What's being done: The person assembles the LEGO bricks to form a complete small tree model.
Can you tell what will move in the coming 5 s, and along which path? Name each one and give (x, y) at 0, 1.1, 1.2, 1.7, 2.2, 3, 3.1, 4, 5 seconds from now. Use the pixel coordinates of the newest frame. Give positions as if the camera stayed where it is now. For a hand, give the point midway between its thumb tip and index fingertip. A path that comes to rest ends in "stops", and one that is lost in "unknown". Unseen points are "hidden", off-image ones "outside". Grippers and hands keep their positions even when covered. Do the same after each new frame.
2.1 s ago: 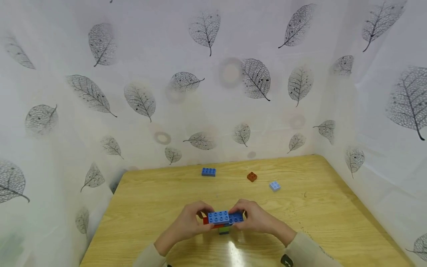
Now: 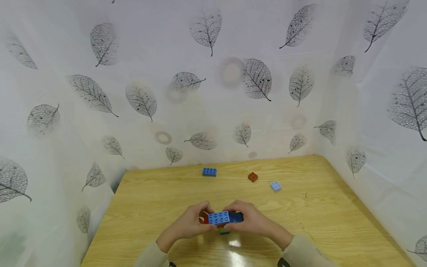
small pale blue square brick: (276, 186) (276, 186) (276, 186) (276, 186) (276, 186) (276, 186) (275, 186) (270, 185) (245, 202)
right hand: (223, 220) (223, 221) (223, 221) (223, 219) (255, 190) (277, 185) (278, 186) (272, 186) (247, 205)

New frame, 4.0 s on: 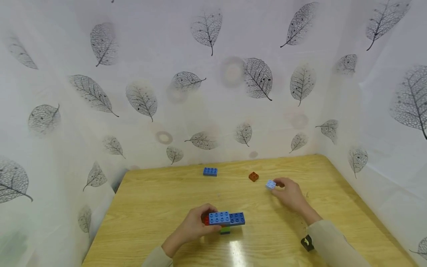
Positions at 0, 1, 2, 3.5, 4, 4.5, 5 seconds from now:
small pale blue square brick: (271, 185) (246, 202) (234, 216) stops
left hand: (220, 222) (220, 222) (220, 221) (221, 221) (212, 204) (202, 183) (206, 172)
right hand: (273, 186) (248, 204) (236, 218) (233, 219) stops

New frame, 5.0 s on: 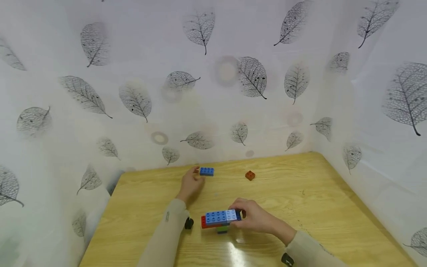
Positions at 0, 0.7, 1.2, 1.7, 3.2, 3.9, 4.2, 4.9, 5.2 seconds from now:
blue rectangular brick: (207, 171) (207, 172) (208, 172) (209, 174) (217, 202) (219, 212) stops
left hand: (202, 172) (204, 172) (205, 174) (206, 176) (212, 205) (215, 215) stops

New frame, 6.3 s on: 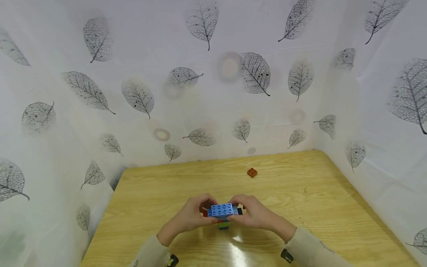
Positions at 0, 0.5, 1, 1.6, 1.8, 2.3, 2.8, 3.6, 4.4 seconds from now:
right hand: (227, 214) (227, 214) (227, 215) (227, 215) (227, 216) (226, 215) (228, 210) (251, 170) (253, 172)

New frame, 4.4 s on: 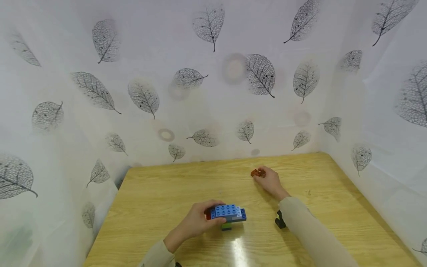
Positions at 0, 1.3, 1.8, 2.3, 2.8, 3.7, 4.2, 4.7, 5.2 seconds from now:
LEGO tree model with green trunk and red and blue branches: (226, 219) (227, 219) (227, 218) (227, 219) (226, 219) (226, 220) (227, 220) (228, 217) (227, 198)
small pale blue square brick: (238, 213) (239, 213) (239, 214) (238, 216) hidden hidden hidden hidden (235, 191)
blue rectangular brick: (225, 211) (226, 211) (226, 211) (225, 211) (224, 212) (224, 212) (224, 212) (225, 207) (225, 186)
small orange-brown square brick: (256, 174) (243, 182) (236, 190) (229, 200) (226, 206) (226, 209) (226, 209) (226, 202) (223, 180)
left hand: (226, 213) (225, 212) (225, 212) (224, 211) (225, 211) (225, 213) (225, 213) (225, 206) (222, 185)
right hand: (257, 173) (245, 182) (236, 192) (228, 202) (226, 207) (225, 211) (225, 211) (229, 201) (233, 192)

